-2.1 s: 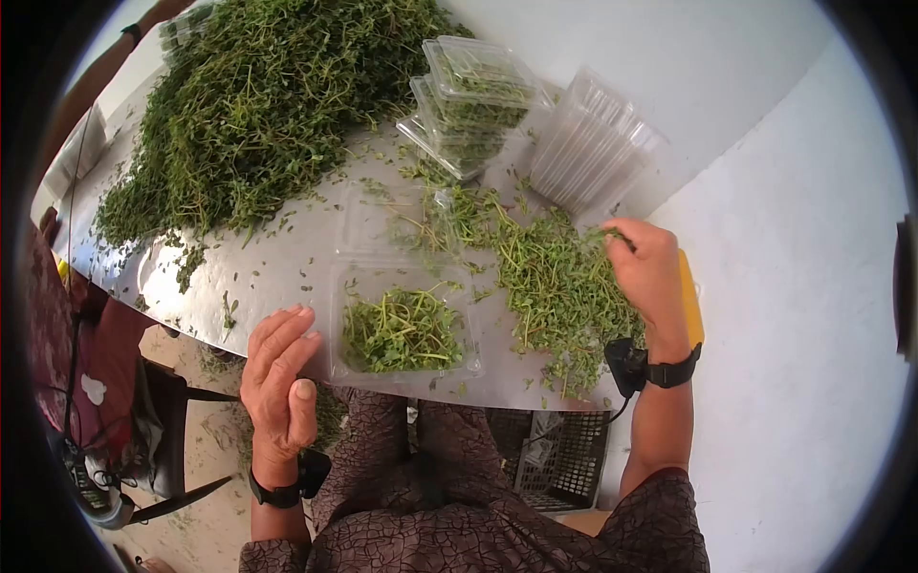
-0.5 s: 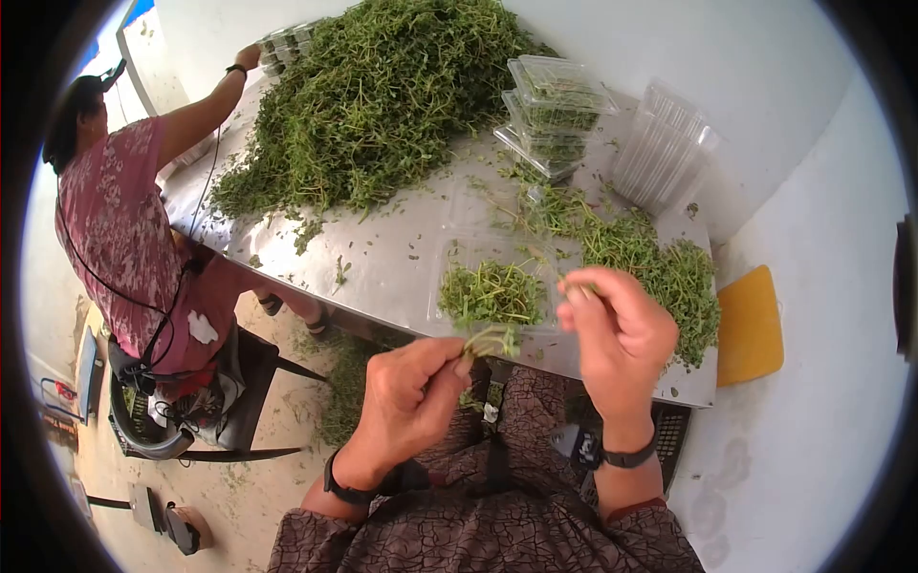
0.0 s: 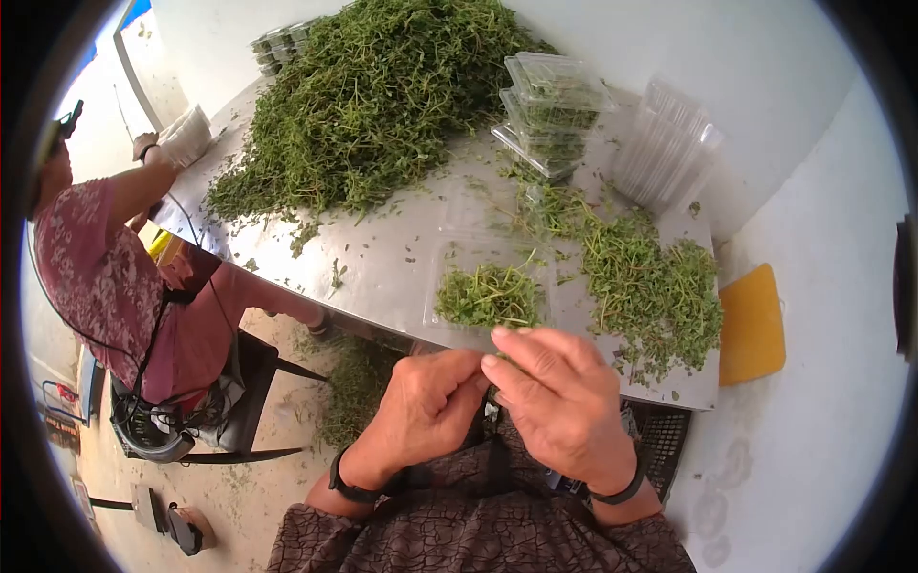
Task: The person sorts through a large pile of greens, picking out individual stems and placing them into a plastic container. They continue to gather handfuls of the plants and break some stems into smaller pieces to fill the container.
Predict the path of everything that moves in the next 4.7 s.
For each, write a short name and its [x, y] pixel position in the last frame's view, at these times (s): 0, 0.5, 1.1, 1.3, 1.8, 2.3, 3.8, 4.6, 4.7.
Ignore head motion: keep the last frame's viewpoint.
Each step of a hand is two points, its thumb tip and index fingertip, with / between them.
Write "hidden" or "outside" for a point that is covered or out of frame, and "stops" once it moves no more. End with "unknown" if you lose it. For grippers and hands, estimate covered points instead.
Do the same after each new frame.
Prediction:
leafy green sprig: hidden hidden [491, 376] [519, 305] hidden hidden hidden hidden hidden
left hand: [483, 377]/[487, 369] [472, 413]/[469, 409] [484, 386]/[484, 374] [464, 339]/[467, 309] [471, 348]/[474, 320] [471, 347]/[476, 323] [470, 347]/[479, 318] [482, 346]/[477, 316] [483, 348]/[478, 317]
right hand: [505, 391]/[497, 356] [501, 417]/[490, 386] [508, 386]/[509, 370] [549, 320]/[544, 301] [541, 277]/[541, 246] [512, 294]/[520, 266] [528, 287]/[538, 261] [504, 313]/[516, 294] [499, 309]/[521, 303]

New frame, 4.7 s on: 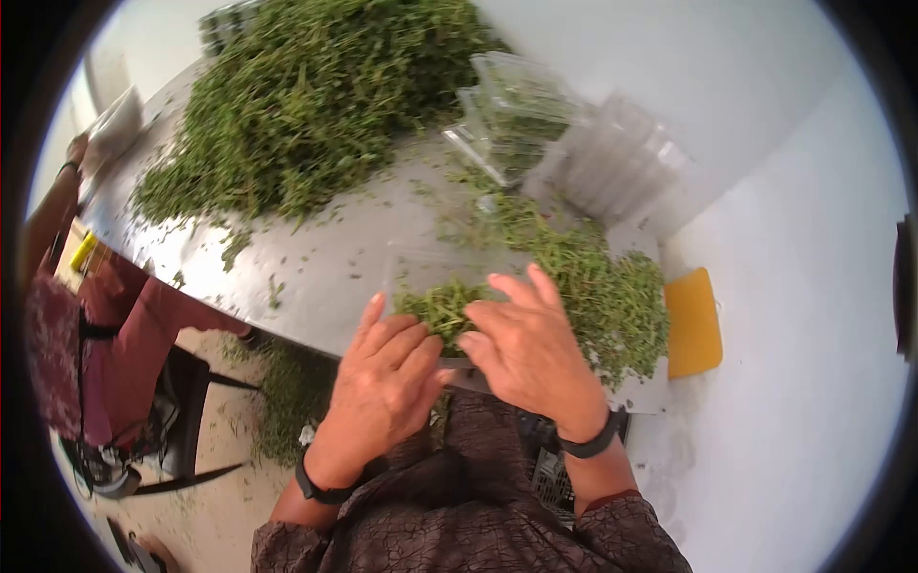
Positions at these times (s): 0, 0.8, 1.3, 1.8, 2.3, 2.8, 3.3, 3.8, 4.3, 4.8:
small leafy green sprig: hidden hidden hidden hidden [619, 289] [636, 257] hidden hidden hidden hidden
left hand: [443, 376]/[438, 344] [398, 372]/[407, 342] [393, 365]/[407, 341] [401, 369]/[390, 324] [399, 364]/[392, 325] [402, 371]/[395, 334] [402, 374]/[392, 331] [400, 376]/[390, 335] [398, 368]/[390, 333] [398, 368]/[389, 335]
right hand: [461, 336]/[481, 326] [607, 300]/[617, 292] [626, 290]/[628, 292] [604, 300]/[616, 280] [621, 297]/[624, 298] [637, 262]/[633, 253] [497, 277]/[486, 267] [632, 288]/[634, 282] [643, 310]/[654, 309] [647, 304]/[646, 309]

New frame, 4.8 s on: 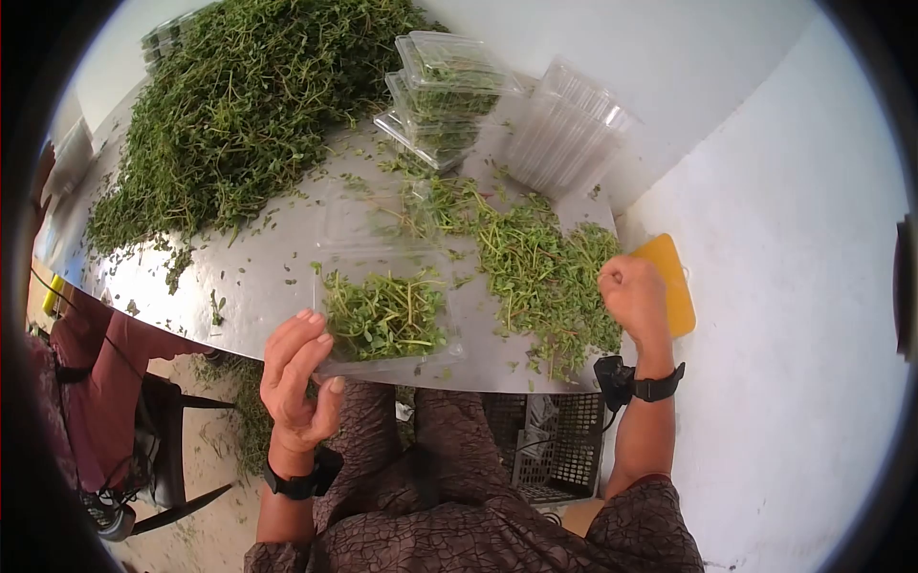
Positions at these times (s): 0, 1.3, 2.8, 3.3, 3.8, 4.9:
long bare plant stem: hidden [557, 235] [436, 333] [440, 338] [434, 339] hidden
left hand: [339, 373]/[325, 340] [340, 375]/[327, 339] [340, 373]/[330, 335] [352, 382]/[363, 346] [388, 379]/[402, 347] [383, 349]/[389, 324]
right hand: [604, 278]/[604, 283] [568, 233]/[567, 238] [482, 334]/[469, 306] [493, 373]/[481, 330] [460, 367]/[461, 348] [442, 378]/[448, 331]

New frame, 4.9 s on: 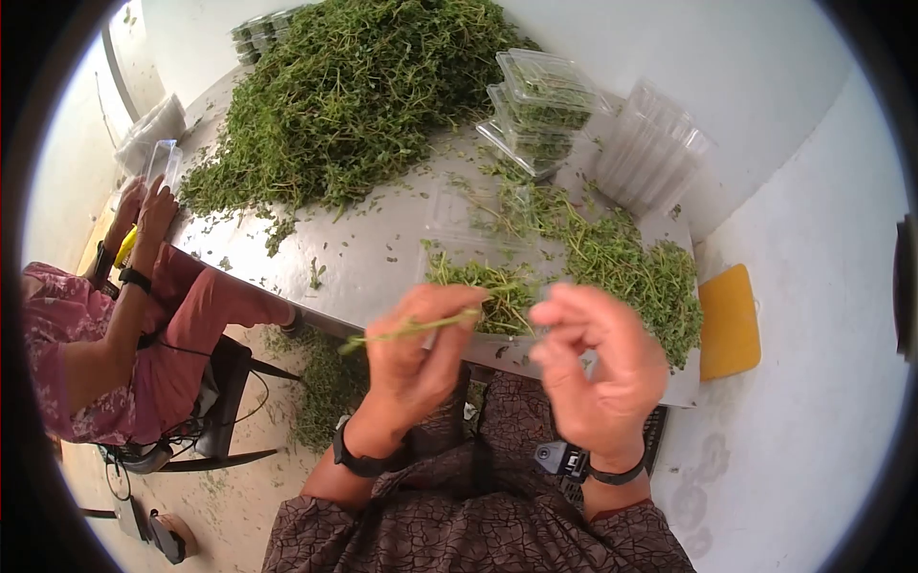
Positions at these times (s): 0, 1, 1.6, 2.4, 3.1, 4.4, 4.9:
long bare plant stem: hidden [521, 319] [526, 317] [442, 411] hidden hidden hidden
thin green stem piece: [410, 329] [367, 395] hidden hidden hidden hidden hidden
left hand: [478, 320]/[487, 296] [333, 400]/[348, 393] [365, 373]/[372, 357] [422, 414]/[432, 387] [404, 330]/[405, 286] [460, 329]/[450, 293] [401, 309]/[414, 267]
right hand: [529, 344]/[543, 299] [537, 367]/[556, 348] [560, 342]/[565, 339] [460, 417]/[465, 406] [498, 387]/[503, 379] [620, 315]/[633, 281] [613, 255]/[618, 229]

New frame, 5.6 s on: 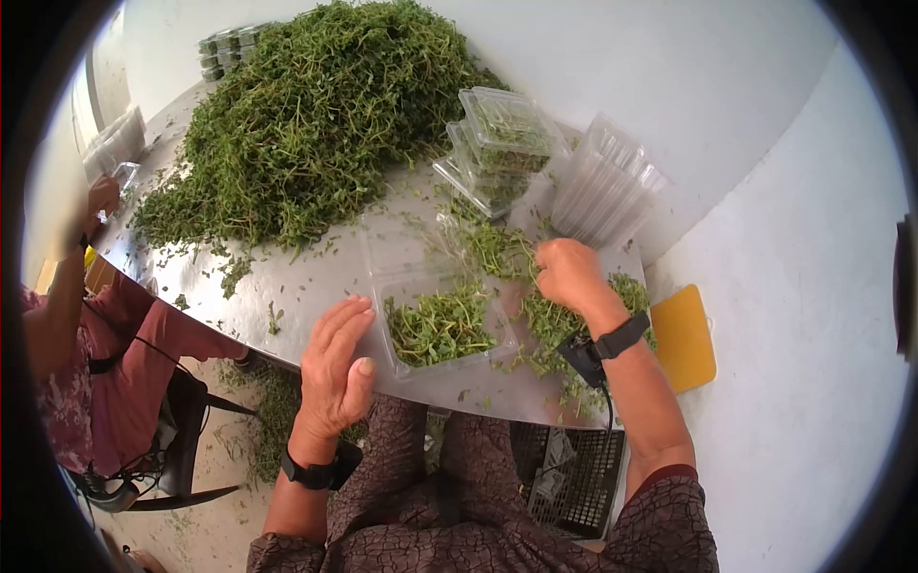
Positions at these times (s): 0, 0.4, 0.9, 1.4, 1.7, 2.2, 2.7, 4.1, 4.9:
open clear plastic clamshell container: [433, 305] [433, 305] [433, 305] [433, 305] [433, 305] [433, 305] [433, 305] [423, 326] [426, 334]
small bunch of leafy greens: hidden hidden [574, 289] [592, 268] [540, 266] [446, 312] [446, 312] hidden hidden
left hand: [372, 356]/[368, 314] [372, 356]/[369, 312] [373, 355]/[369, 316] [373, 355]/[369, 318] [371, 355]/[369, 318] [370, 355]/[368, 317] [427, 401]/[414, 353] [449, 430]/[449, 390] [465, 451]/[435, 376]
right hand: [548, 280]/[551, 276] [581, 288]/[581, 275] [576, 299]/[575, 289] [587, 272]/[581, 267] [538, 268]/[527, 256] [518, 325]/[518, 303] [524, 389]/[530, 367] [467, 412]/[469, 375] [480, 386]/[484, 356]

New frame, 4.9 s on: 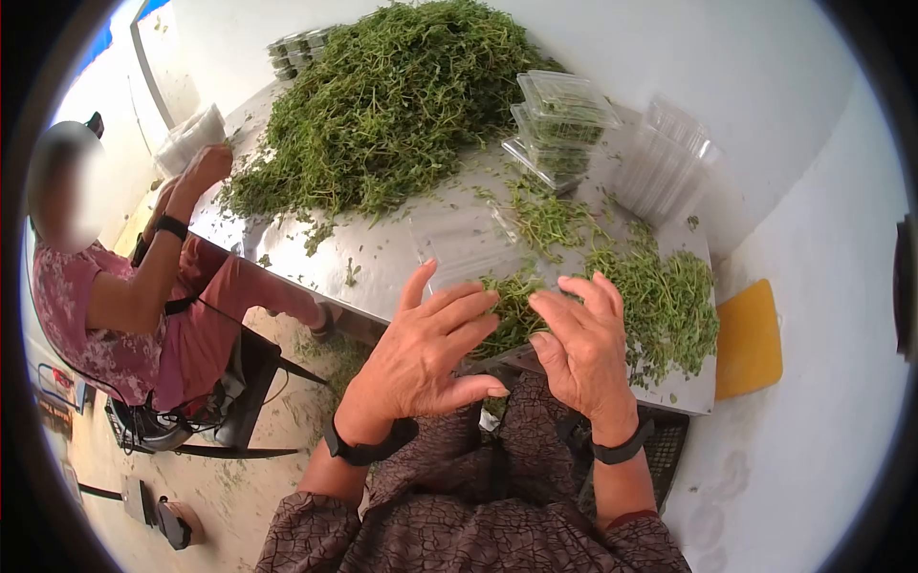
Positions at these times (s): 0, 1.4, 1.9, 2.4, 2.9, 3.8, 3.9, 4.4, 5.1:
handful of curly green stems: hidden hidden hidden hidden [567, 240] [607, 268] [578, 294] [478, 350] [453, 361]
left hand: [509, 395]/[491, 322] [505, 372]/[507, 325] [432, 325]/[443, 275] [403, 280]/[391, 246] [405, 280]/[396, 249] [413, 336]/[437, 267] [456, 346]/[468, 275] [502, 360]/[523, 319] [403, 326]/[448, 309]
right hand: [531, 333]/[538, 306] [525, 353]/[532, 327] [598, 304]/[606, 268] [544, 243]/[556, 212] [578, 245]/[578, 239] [621, 270]/[615, 251] [596, 302]/[587, 280] [509, 378]/[497, 352] [467, 400]/[481, 376]

